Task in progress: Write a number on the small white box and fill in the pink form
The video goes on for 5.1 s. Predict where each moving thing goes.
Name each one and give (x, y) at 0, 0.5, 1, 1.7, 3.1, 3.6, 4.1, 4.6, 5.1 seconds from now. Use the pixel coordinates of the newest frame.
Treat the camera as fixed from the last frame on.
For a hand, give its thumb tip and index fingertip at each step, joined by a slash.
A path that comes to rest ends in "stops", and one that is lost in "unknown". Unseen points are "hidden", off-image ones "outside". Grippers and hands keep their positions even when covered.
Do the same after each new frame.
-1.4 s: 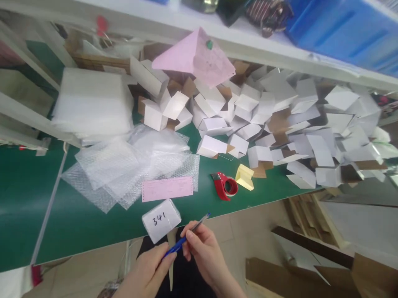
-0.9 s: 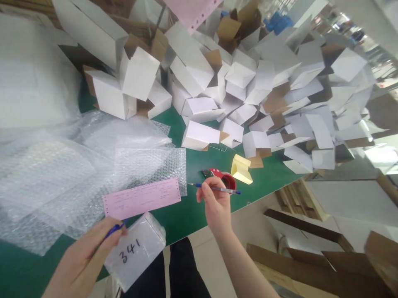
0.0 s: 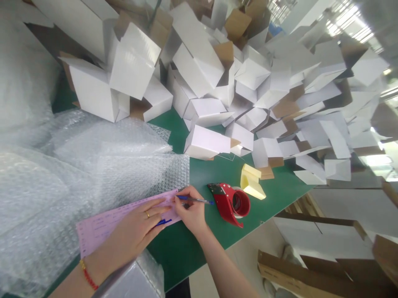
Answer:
blue ballpoint pen: (195, 199) (209, 186) (193, 157) (201, 211) (200, 212) (200, 212) (201, 213) (209, 212) (205, 213)
blue pen cap: (164, 223) (168, 227) (170, 234) (171, 214) (171, 213) (171, 213) (171, 212) (172, 213) (170, 224)
pink paper form: (127, 220) (134, 221) (138, 220) (141, 216) (142, 216) (143, 215) (145, 215) (146, 216) (147, 224)
bubble wrap sheet: (143, 180) (143, 180) (141, 158) (155, 161) stops
left hand: (164, 227)/(173, 215) (171, 229)/(178, 220) (171, 237)/(180, 229) (174, 217)/(180, 214) (175, 215)/(180, 213) (175, 215)/(180, 213) (175, 215)/(180, 214) (177, 216)/(181, 214) (177, 230)/(182, 224)
right hand: (176, 199)/(177, 200) (191, 184)/(193, 184) (176, 157)/(179, 159) (188, 205)/(188, 206) (188, 206)/(187, 207) (188, 205)/(187, 206) (190, 205)/(189, 206) (192, 205)/(194, 205) (188, 220)/(187, 216)

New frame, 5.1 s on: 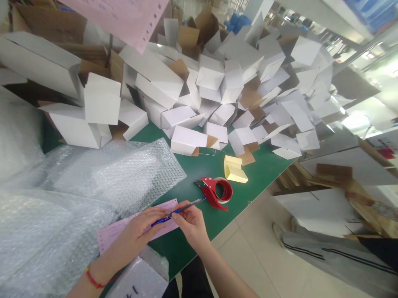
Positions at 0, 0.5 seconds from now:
blue ballpoint pen: (186, 206) (189, 229)
blue pen cap: (160, 221) (157, 248)
pink paper form: (138, 223) (133, 243)
left hand: (165, 224)/(171, 219) (168, 248)/(171, 251)
right hand: (172, 214)/(173, 212) (172, 248)/(174, 241)

